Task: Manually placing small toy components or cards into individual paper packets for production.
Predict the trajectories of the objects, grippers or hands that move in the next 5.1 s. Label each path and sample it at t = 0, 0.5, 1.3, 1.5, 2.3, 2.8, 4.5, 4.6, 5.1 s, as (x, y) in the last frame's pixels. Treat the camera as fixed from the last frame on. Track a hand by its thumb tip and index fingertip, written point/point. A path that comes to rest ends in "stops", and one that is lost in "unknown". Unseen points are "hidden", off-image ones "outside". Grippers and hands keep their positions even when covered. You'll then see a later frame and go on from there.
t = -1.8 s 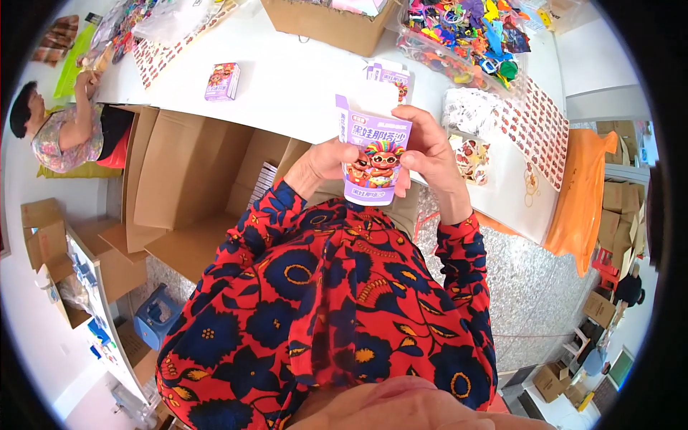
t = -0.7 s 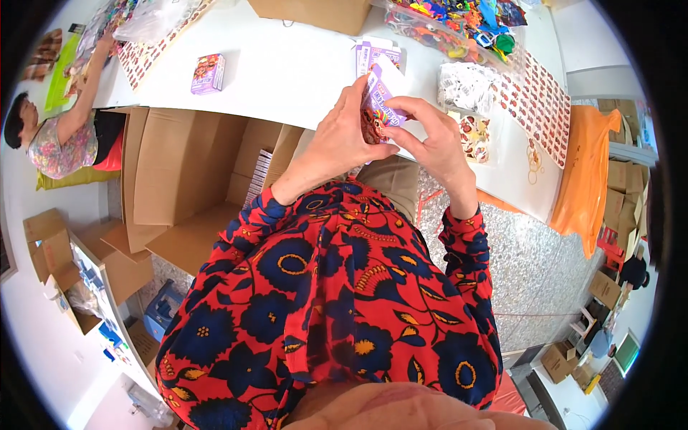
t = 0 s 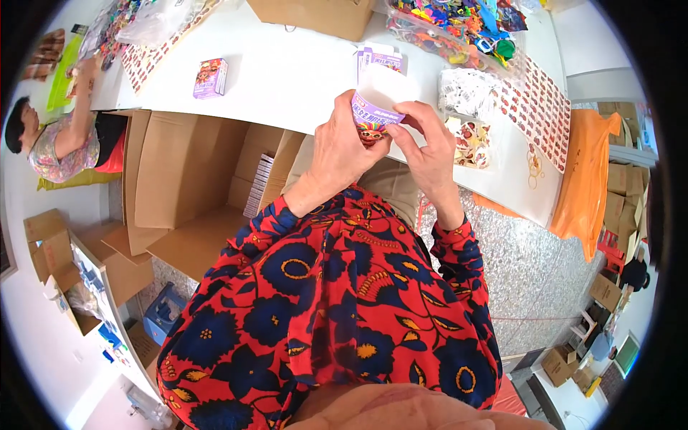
purple cartoon-printed paper box: (375, 111) (367, 112) (362, 123) (366, 123) (367, 127) (371, 129) (358, 128) (357, 128) (364, 171)
left hand: (383, 134)/(352, 91) (378, 129)/(349, 77) (372, 140)/(347, 89) (372, 144)/(345, 84) (366, 147)/(349, 87) (370, 150)/(351, 88) (367, 145)/(344, 94) (371, 144)/(340, 94) (357, 166)/(347, 138)
right hand: (388, 127)/(398, 104) (383, 125)/(394, 105) (382, 120)/(374, 78) (393, 109)/(385, 79) (383, 121)/(373, 107) (383, 121)/(375, 102) (380, 122)/(373, 111) (379, 125)/(369, 107) (384, 153)/(377, 137)

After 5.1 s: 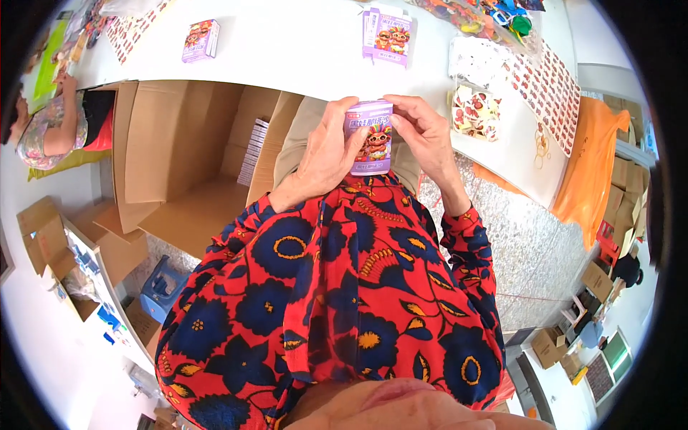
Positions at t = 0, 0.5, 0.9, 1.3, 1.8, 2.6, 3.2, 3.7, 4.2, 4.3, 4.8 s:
purple cartoon-printed paper box: (370, 137) (364, 156) (374, 143) (378, 131) (377, 133) (406, 127) (375, 81) (374, 79) (382, 98) (382, 100) (354, 77)
left hand: (362, 131)/(352, 101) (352, 142)/(354, 128) (361, 128)/(360, 108) (366, 115)/(370, 99) (361, 108)/(362, 92) (368, 113)/(377, 76) (383, 103)/(379, 90) (389, 106)/(389, 86) (393, 124)/(399, 94) (394, 125)/(399, 97) (367, 96)/(374, 75)
right hand: (392, 119)/(385, 101) (382, 137)/(374, 125) (394, 127)/(390, 110) (401, 114)/(397, 96) (397, 108)/(393, 92) (415, 98)/(405, 89) (406, 97)/(406, 70) (403, 86)/(415, 55) (391, 98)/(388, 72) (388, 104)/(384, 81) (439, 21)/(433, 11)

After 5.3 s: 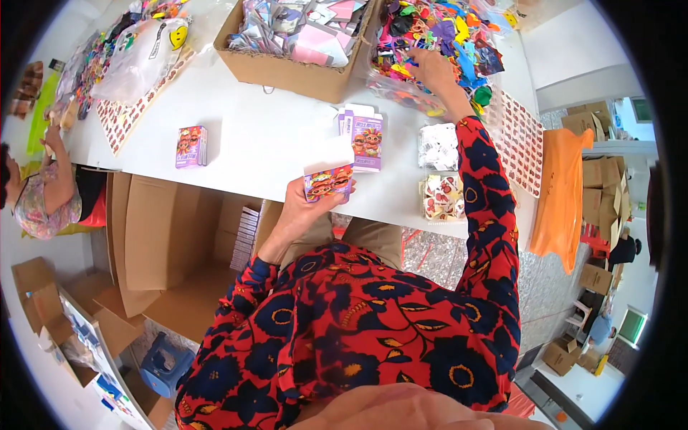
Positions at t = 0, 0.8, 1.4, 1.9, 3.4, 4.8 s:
purple cartoon-printed paper box: (328, 181) (319, 170) (308, 173) (327, 175) (334, 179) (335, 176)
pink card packet: hidden hidden (324, 17) (340, 147) (335, 162) (336, 161)
left hand: (341, 195)/(344, 174) (329, 187)/(331, 167) (319, 189)/(321, 169) (339, 199)/(338, 174) (344, 196)/(346, 174) (344, 196)/(345, 176)
right hand: (409, 67)/(409, 56) (328, 24)/(324, 12) (324, 8)/(326, 5) (381, 118)/(369, 109) (433, 88)/(432, 81) (412, 16)/(409, 4)

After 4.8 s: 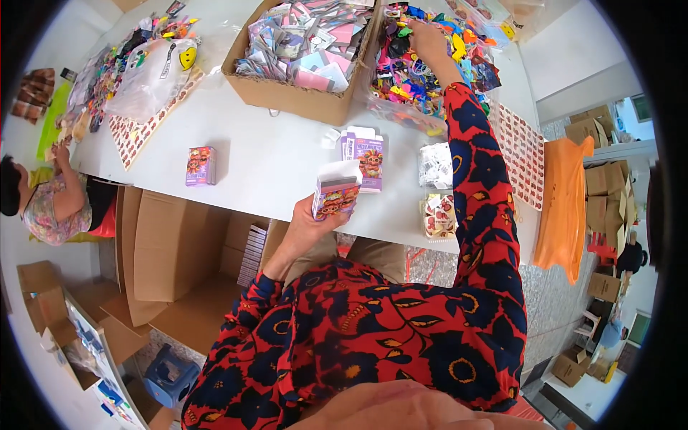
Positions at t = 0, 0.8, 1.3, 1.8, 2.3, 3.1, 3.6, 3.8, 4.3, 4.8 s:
purple cartoon-printed paper box: (337, 197) (351, 180) (353, 199) (349, 202) (350, 204) (350, 204) (351, 218) (352, 223) (351, 213) (322, 195)
black balloon: (400, 44) (394, 124) (374, 171) (355, 189) (359, 199) (355, 201) (359, 196) (360, 194) (363, 190) (330, 176)
left hand: (345, 216)/(347, 197) (356, 202)/(358, 187) (359, 223)/(357, 201) (361, 224)/(360, 206) (358, 223)/(358, 201) (360, 225)/(356, 205) (358, 228)/(357, 207) (357, 229)/(356, 208) (363, 232)/(362, 205) (333, 213)/(328, 187)
right hand: (410, 36)/(406, 24) (418, 101)/(414, 94) (403, 162)/(396, 156) (369, 202)/(358, 195) (381, 219)/(365, 199) (388, 223)/(366, 198) (372, 247)/(358, 224) (371, 255)/(361, 235) (391, 234)/(370, 221) (400, 199)/(382, 181)

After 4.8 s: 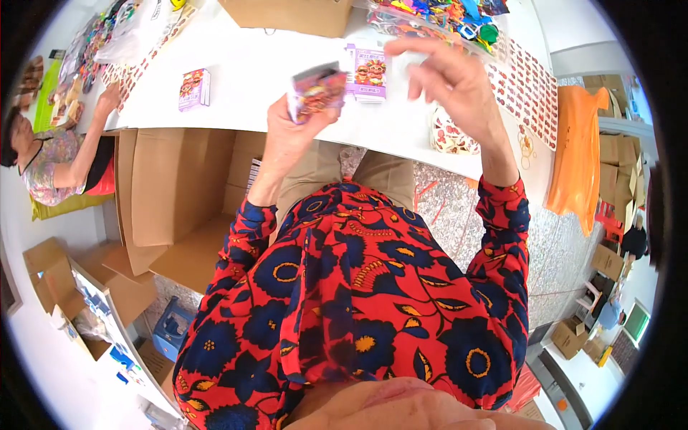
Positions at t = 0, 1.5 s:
purple cartoon-printed paper box: (318, 94) (393, 135)
black balloon: (327, 73) (404, 124)
left hand: (331, 112)/(326, 87) (397, 150)/(397, 126)
right hand: (404, 86)/(383, 67) (464, 122)/(467, 120)

